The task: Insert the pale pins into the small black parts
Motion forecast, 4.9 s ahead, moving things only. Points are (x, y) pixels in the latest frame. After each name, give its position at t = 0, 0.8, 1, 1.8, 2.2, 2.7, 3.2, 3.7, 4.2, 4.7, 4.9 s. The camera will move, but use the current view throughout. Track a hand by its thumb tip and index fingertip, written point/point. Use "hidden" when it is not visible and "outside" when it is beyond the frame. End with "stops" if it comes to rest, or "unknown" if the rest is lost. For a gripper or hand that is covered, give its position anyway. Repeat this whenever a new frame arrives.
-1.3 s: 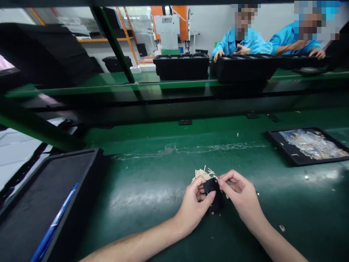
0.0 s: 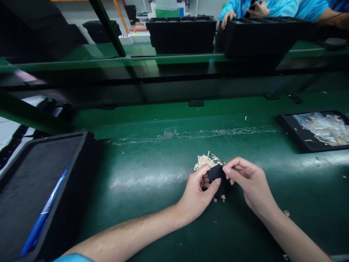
small black plastic plate: (218, 180) (218, 179) (218, 179) (218, 180) (223, 186) (217, 176) (217, 178) (232, 176) (255, 148) (218, 104) (225, 101)
left hand: (223, 179)/(221, 180) (222, 180)/(220, 181) (222, 180)/(220, 180) (220, 175)/(220, 173) (225, 182)/(222, 183) (229, 185)/(219, 162) (214, 176)/(226, 163) (220, 181)/(224, 161) (210, 148)/(211, 145) (195, 110)/(193, 109) (201, 121)/(199, 118)
right hand: (224, 167)/(226, 173) (223, 167)/(226, 172) (223, 166)/(226, 172) (225, 163)/(223, 163) (226, 170)/(229, 173) (226, 176)/(231, 178) (226, 177)/(229, 183) (221, 180)/(227, 181) (233, 168)/(233, 180) (222, 179)/(220, 187) (221, 179)/(220, 186)

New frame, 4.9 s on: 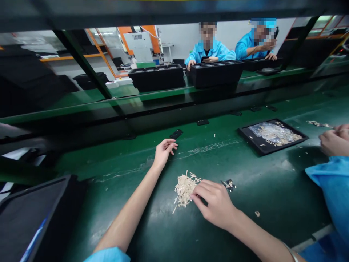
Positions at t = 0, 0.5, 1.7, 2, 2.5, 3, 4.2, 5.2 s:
tiny dark strip with pale tip: hidden (222, 183) (192, 177) (190, 176) (189, 177) (192, 179) stops
left hand: (175, 144)/(175, 142) (167, 156)/(170, 153) (192, 176)/(190, 182) (192, 178)/(191, 182) (188, 183)/(191, 182) (190, 182)/(192, 187) (191, 179)/(195, 184) (192, 181)/(194, 188)
right hand: (193, 193)/(195, 201) (227, 189)/(226, 194) (197, 178)/(187, 178) (191, 179)/(190, 179) (192, 179)/(189, 180) (196, 179)/(193, 182) stops

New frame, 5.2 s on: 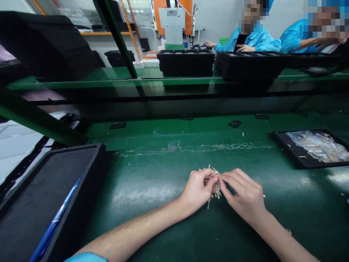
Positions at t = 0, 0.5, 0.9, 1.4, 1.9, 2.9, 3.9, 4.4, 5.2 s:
small black plastic plate: (187, 117) (187, 117) (187, 117) (193, 119) (196, 120) (222, 196) (224, 191) (220, 191) (216, 187)
left hand: (217, 179)/(219, 186) (217, 172)/(214, 177) (220, 175)/(216, 181) (202, 119)/(200, 112) (196, 120)/(192, 116) (220, 186)/(211, 186) stops
right hand: (223, 179)/(218, 180) (228, 176)/(222, 174) (226, 182)/(222, 185) stops

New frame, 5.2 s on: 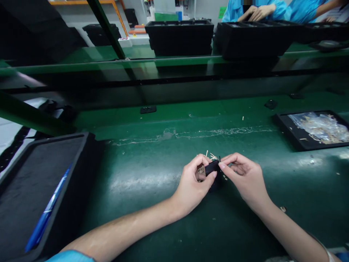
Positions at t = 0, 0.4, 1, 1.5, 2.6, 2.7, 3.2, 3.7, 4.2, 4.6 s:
small black plastic plate: (214, 173) (215, 173) (219, 172) (221, 173) (227, 183) (228, 187) (219, 166) (218, 166) (214, 165) (216, 149)
left hand: (218, 172)/(209, 173) (217, 172)/(210, 174) (216, 167)/(204, 165) (219, 170)/(206, 168) (223, 179)/(213, 168) (224, 183)/(214, 169) (221, 177)/(220, 150) (210, 170)/(225, 150) (219, 175)/(220, 149) (209, 148)/(211, 149)
right hand: (220, 164)/(222, 168) (219, 163)/(222, 168) (224, 158)/(218, 162) (222, 161)/(223, 160) (226, 174)/(229, 174) (226, 177)/(229, 177) (222, 172)/(226, 173) (220, 174)/(225, 176) (216, 170)/(221, 172) (222, 164)/(222, 169)

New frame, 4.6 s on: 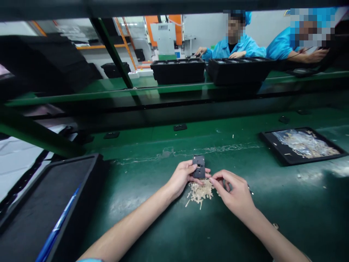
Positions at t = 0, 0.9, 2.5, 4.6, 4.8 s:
small black plastic plate: (198, 167) (238, 122) stops
left hand: (201, 164)/(204, 166) (192, 166)/(194, 164) (206, 192)/(213, 188) (198, 184)/(199, 184) (200, 179)/(200, 185)
right hand: (212, 179)/(213, 184) (228, 170)/(227, 174) (231, 197)/(231, 203) (201, 181)/(199, 183) (211, 174)/(207, 177)

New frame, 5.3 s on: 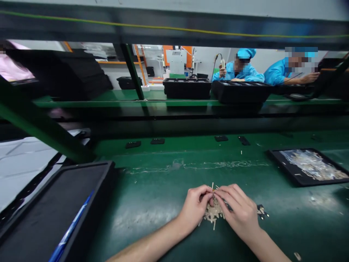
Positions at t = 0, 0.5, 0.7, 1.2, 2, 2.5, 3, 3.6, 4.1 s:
small black plastic plate: (158, 141) (158, 141) (158, 141) (158, 141) (169, 142) (173, 143) (215, 188) (212, 196) (212, 194)
tiny dark strip with pale tip: (213, 193) (214, 193) (210, 187) (212, 202) (218, 201) (214, 200) (220, 190) stops
left hand: (212, 193)/(216, 200) (213, 194)/(214, 202) (211, 188)/(209, 193) (212, 202)/(208, 205) (177, 142)/(178, 138) (176, 143)/(171, 143) (205, 178)/(200, 180) (219, 202)/(210, 203) (218, 203)/(210, 203)
right hand: (219, 196)/(214, 194) (221, 196)/(216, 197) (229, 189)/(224, 189) (218, 202)/(214, 204) (222, 204)/(222, 209) (219, 202)/(218, 207) (221, 192)/(221, 195) (221, 195)/(223, 199) (220, 194)/(222, 200)

